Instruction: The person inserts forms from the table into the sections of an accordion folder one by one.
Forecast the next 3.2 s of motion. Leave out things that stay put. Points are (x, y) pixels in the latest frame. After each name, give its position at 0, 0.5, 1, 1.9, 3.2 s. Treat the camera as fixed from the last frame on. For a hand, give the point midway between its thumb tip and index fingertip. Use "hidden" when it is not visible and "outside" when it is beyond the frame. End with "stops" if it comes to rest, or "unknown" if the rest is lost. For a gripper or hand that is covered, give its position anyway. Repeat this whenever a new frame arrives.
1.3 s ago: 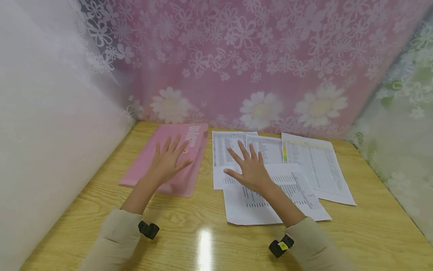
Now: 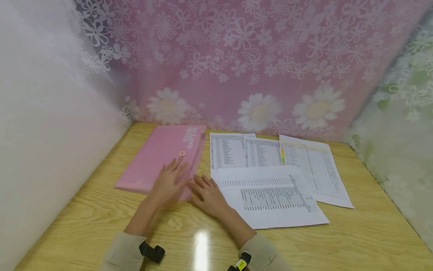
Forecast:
pink accordion folder: (165, 159) (165, 158) (166, 159) (170, 159) (175, 156)
left hand: (194, 169) (198, 164) (185, 154) (167, 148) (166, 141)
right hand: (194, 190) (194, 190) (193, 191) (193, 191) (259, 168)

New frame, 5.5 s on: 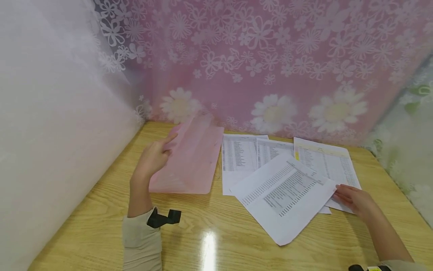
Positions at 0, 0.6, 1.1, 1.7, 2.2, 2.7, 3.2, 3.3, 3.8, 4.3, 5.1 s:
white form with dark gray table: hidden (284, 193) (283, 189) (288, 165) (275, 154) (261, 143) (248, 136) (246, 136) (236, 138) (226, 143) (214, 146)
left hand: (179, 142) (179, 142) (179, 142) (179, 142) (179, 142) (180, 142) (185, 144) (185, 144) (188, 146) stops

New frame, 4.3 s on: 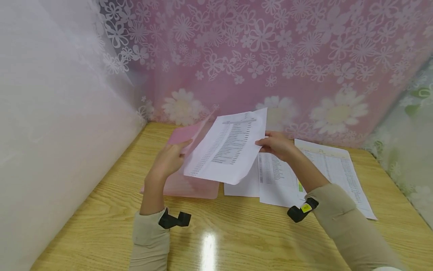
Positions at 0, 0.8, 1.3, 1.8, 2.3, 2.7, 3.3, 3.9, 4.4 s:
white form with dark gray table: (228, 144) (217, 147) (215, 147) (215, 146) (210, 145) (205, 145) (199, 148) stops
right hand: (259, 139) (244, 140) (242, 145) (243, 148) (236, 146) (228, 147) (217, 150) (214, 153) (210, 158)

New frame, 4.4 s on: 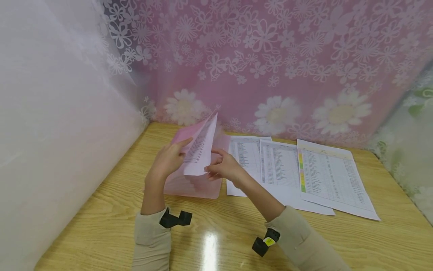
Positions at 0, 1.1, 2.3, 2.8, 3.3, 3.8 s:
left hand: (193, 146) (194, 147) (188, 144) (182, 141) stops
right hand: (212, 158) (201, 163) (234, 157) (278, 149) (319, 147) (354, 166)

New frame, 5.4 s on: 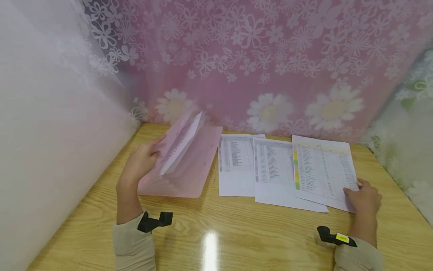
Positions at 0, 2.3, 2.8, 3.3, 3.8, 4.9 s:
form with yellow and green stripes: (325, 172) (313, 160) (291, 150) (272, 147) (255, 148) (233, 149)
right hand: (356, 184) (341, 166) (320, 156) (303, 153) (288, 152) (267, 148)

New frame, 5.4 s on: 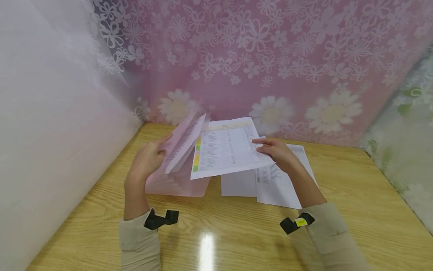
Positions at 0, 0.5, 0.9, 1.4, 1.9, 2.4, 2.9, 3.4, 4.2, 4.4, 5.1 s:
form with yellow and green stripes: (228, 148) (224, 141) (221, 144) (209, 146) (203, 150) (198, 150) (194, 151) stops
right hand: (258, 145) (254, 140) (253, 141) (240, 145) (226, 147) (212, 147) (203, 151) (198, 157) (195, 159) (201, 157) (253, 153)

